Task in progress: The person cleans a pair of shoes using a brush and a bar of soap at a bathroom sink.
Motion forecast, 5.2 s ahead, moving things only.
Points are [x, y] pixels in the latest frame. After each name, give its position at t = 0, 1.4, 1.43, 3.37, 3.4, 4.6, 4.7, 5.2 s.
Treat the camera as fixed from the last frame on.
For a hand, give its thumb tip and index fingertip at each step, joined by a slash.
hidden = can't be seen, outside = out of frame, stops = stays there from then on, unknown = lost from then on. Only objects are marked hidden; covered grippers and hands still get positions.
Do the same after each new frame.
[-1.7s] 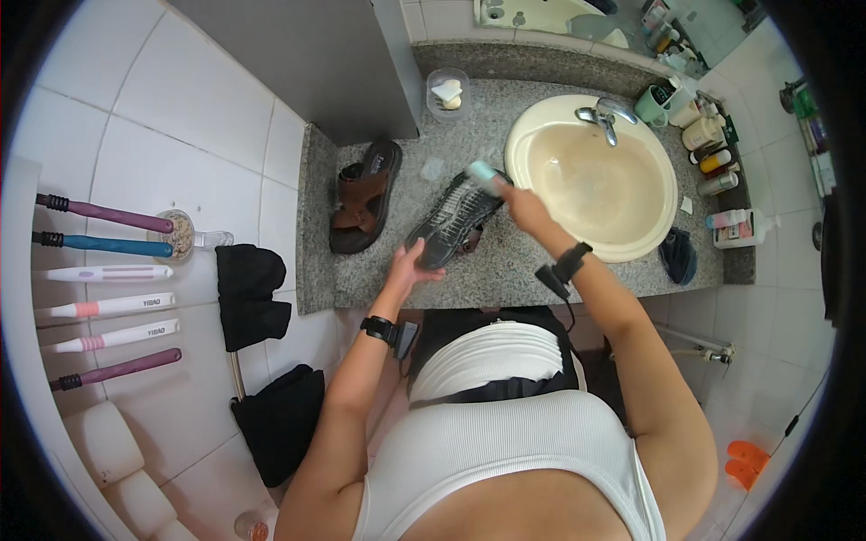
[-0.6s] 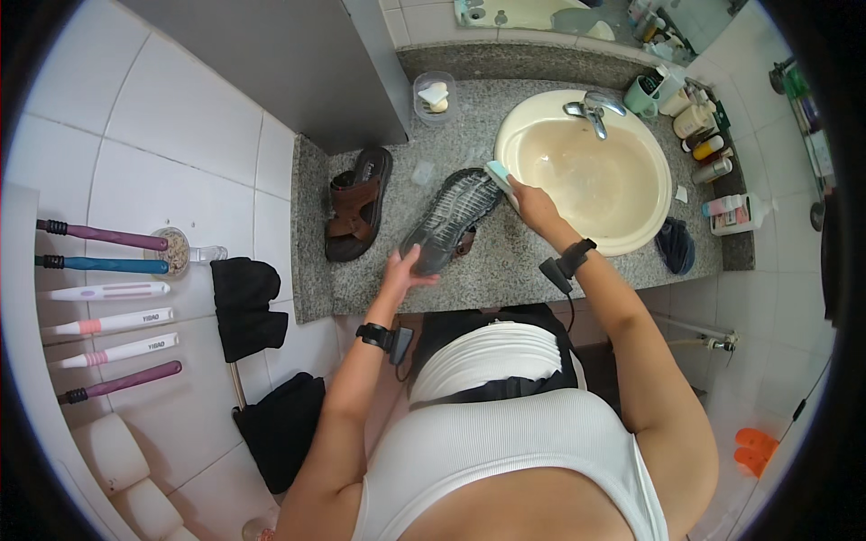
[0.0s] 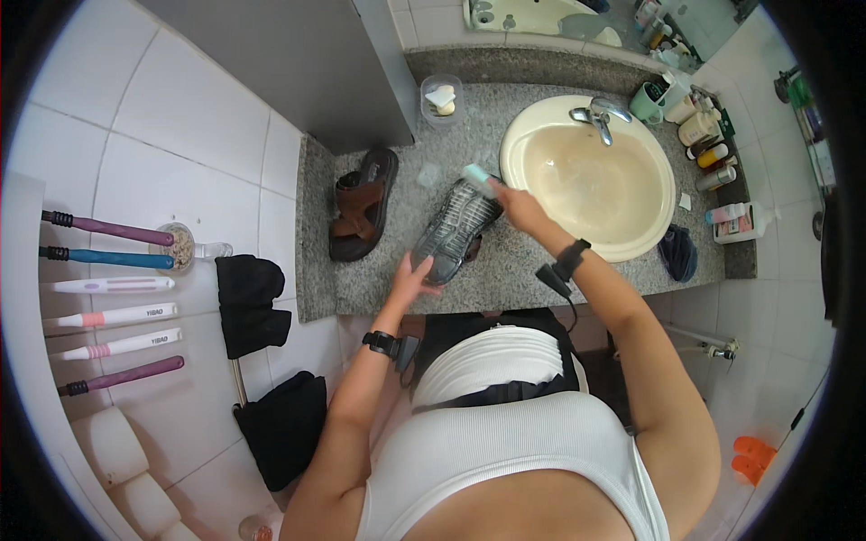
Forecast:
mint green scrub brush: [489, 185] [477, 230] [477, 225] [472, 233] [474, 225] [486, 187] [496, 177] [477, 226]
left hand: [431, 257]/[425, 248] [412, 234]/[434, 249] [411, 234]/[434, 249] [458, 273]/[421, 233] [458, 277]/[424, 230] [446, 283]/[422, 226] stops
right hand: [499, 196]/[487, 179] [496, 261]/[475, 245] [496, 255]/[475, 237] [498, 239]/[479, 221] [499, 237]/[480, 219] [501, 201]/[486, 182] [507, 195]/[495, 175] [499, 243]/[480, 223]

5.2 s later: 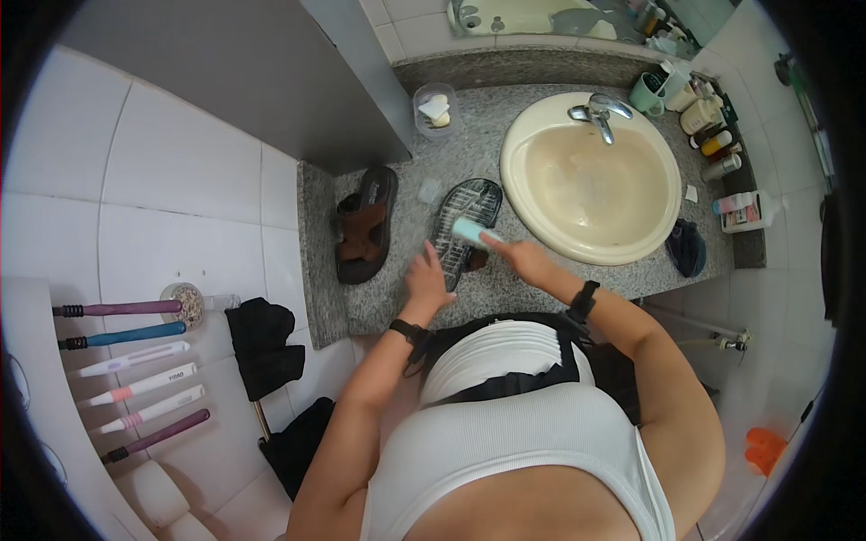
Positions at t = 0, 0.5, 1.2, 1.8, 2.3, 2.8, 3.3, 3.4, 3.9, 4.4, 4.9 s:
brown sandal with black sole: [465, 226] [462, 228] [460, 228] [464, 227] [444, 227] [408, 209] [450, 223] [452, 225] [457, 227] [469, 223] [476, 221]
mint green scrub brush: [483, 238] [505, 204] [509, 232] [534, 236] [547, 241] [545, 249] [528, 206] [514, 195] [484, 206] [526, 184] [456, 248]
left hand: [452, 296]/[424, 241] [451, 296]/[425, 240] [450, 296]/[423, 240] [454, 293]/[426, 239] [411, 275]/[421, 268] [398, 256]/[392, 251] [424, 270]/[412, 262] [427, 269]/[415, 261] [427, 263]/[412, 253] [436, 257]/[419, 244] [437, 259]/[419, 243]
right hand: [506, 253]/[485, 234] [523, 222]/[512, 195] [525, 246]/[513, 223] [544, 250]/[538, 229] [563, 261]/[552, 240] [558, 254]/[541, 251] [542, 225]/[534, 201] [532, 216]/[522, 193] [511, 229]/[488, 206] [540, 207]/[524, 178] [489, 269]/[463, 246]

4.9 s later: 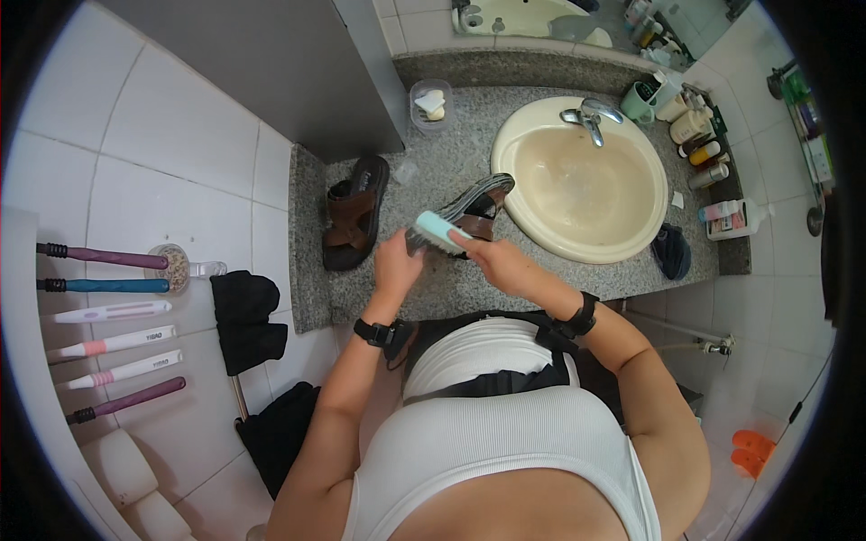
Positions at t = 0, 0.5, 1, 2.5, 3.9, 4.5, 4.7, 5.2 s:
brown sandal with black sole: [467, 212] [469, 212] [469, 213] [431, 203] [445, 223] [437, 244] [480, 248] [568, 213]
mint green scrub brush: [447, 235] [453, 235] [458, 225] [520, 209] [504, 203] [498, 257] stops
left hand: [426, 247]/[409, 231] [429, 248]/[410, 231] [430, 250]/[414, 237] [415, 262]/[396, 232] [431, 274]/[417, 259] [407, 280]/[413, 273] [436, 285]/[443, 279] [509, 243]/[529, 248]
right hand: [478, 258]/[454, 234] [482, 258]/[460, 230] [491, 241]/[472, 218] [533, 228]/[525, 207] [520, 221]/[516, 204] [552, 270]/[552, 242] [573, 269]/[571, 240] [597, 261]/[592, 227]

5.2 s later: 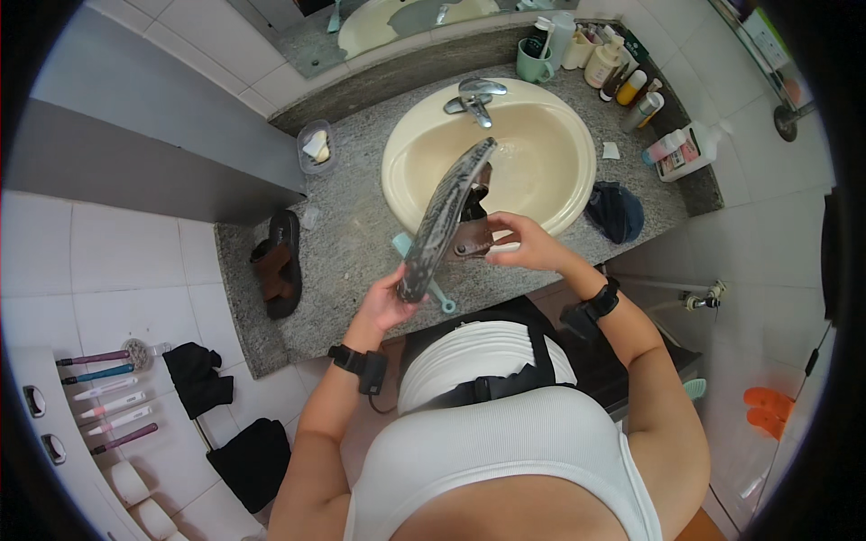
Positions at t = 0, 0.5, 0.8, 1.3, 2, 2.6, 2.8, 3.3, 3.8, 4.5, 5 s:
brown sandal with black sole: [449, 218] [494, 199] [499, 189] [489, 182] [500, 189] [505, 188] [498, 186] [488, 179] [491, 184] [495, 188] [494, 180]
left hand: [397, 265]/[421, 264] [451, 220]/[470, 232] [427, 261]/[423, 254] [461, 228]/[451, 197] [492, 240]/[480, 204] [488, 224]/[477, 197] [473, 215]/[471, 204] [479, 207]/[481, 180] [476, 213]/[480, 181] [482, 213]/[482, 183] [483, 206]/[474, 167]
right hand: [490, 260]/[482, 223] [525, 186]/[519, 172] [514, 180]/[516, 171] [486, 197]/[490, 152] [513, 212]/[500, 168] [526, 199]/[508, 176] [519, 187]/[510, 183] [506, 195]/[485, 155] [505, 202]/[483, 162] [502, 197]/[485, 167] [519, 132]/[507, 115]

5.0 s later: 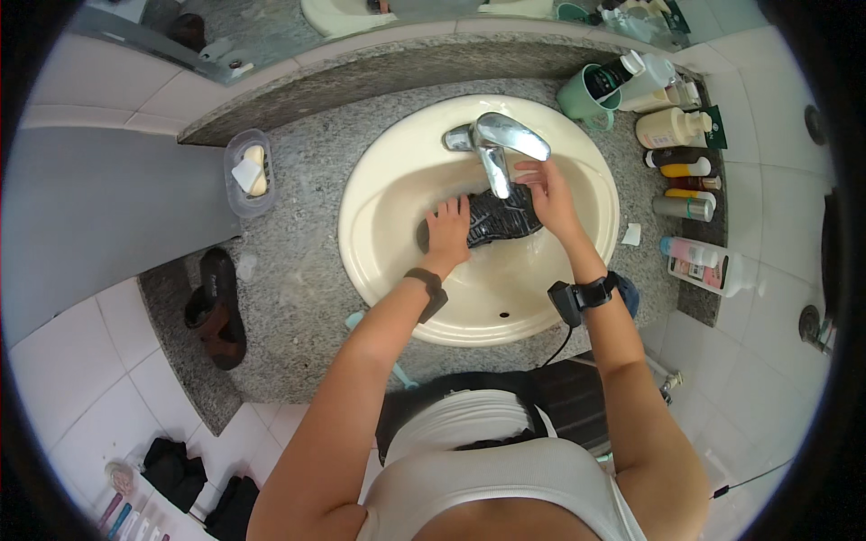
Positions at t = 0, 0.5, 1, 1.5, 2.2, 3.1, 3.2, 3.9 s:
brown sandal with black sole: [483, 218] [485, 213] [480, 214] [482, 209] [547, 205] [583, 201] stops
left hand: [463, 247]/[462, 197] [466, 243]/[464, 197] [456, 249]/[450, 199] [446, 248]/[440, 193] [479, 222]/[471, 202] [490, 194]/[492, 191] stops
right hand: [536, 185]/[527, 155] [530, 168]/[523, 143] [533, 203]/[539, 192] [538, 195]/[525, 197] [622, 208]/[604, 213] [657, 224]/[638, 219] stops

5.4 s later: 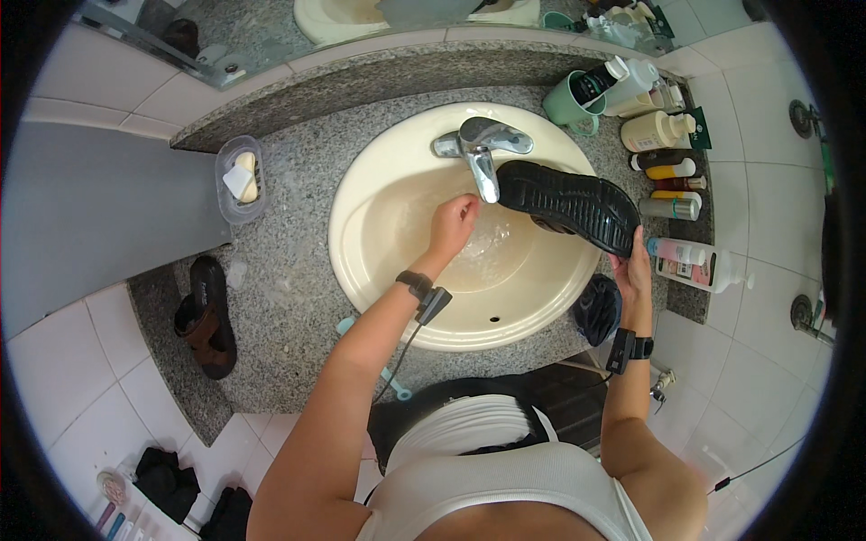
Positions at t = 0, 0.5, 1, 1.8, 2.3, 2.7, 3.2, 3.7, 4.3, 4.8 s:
brown sandal with black sole: [570, 204] [568, 206] [560, 212] [485, 211] [469, 229] [480, 235] [472, 218] [472, 204] [492, 204] [495, 212]
left hand: [475, 205]/[477, 204] [476, 206]/[481, 202] [472, 205]/[475, 207] [428, 204]/[416, 196] [429, 255]/[411, 233] [426, 271]/[426, 261] [408, 268]/[416, 244] [419, 258]/[418, 237] [478, 203]/[464, 197] [482, 204]/[469, 205]
right hand: [642, 227]/[622, 223] [644, 226]/[623, 224] [640, 227]/[619, 224] [553, 210]/[543, 208] [533, 199]/[520, 207] [523, 215]/[515, 202] [513, 198]/[510, 187] [522, 190]/[519, 184] [533, 194]/[533, 184] [538, 200]/[537, 192]

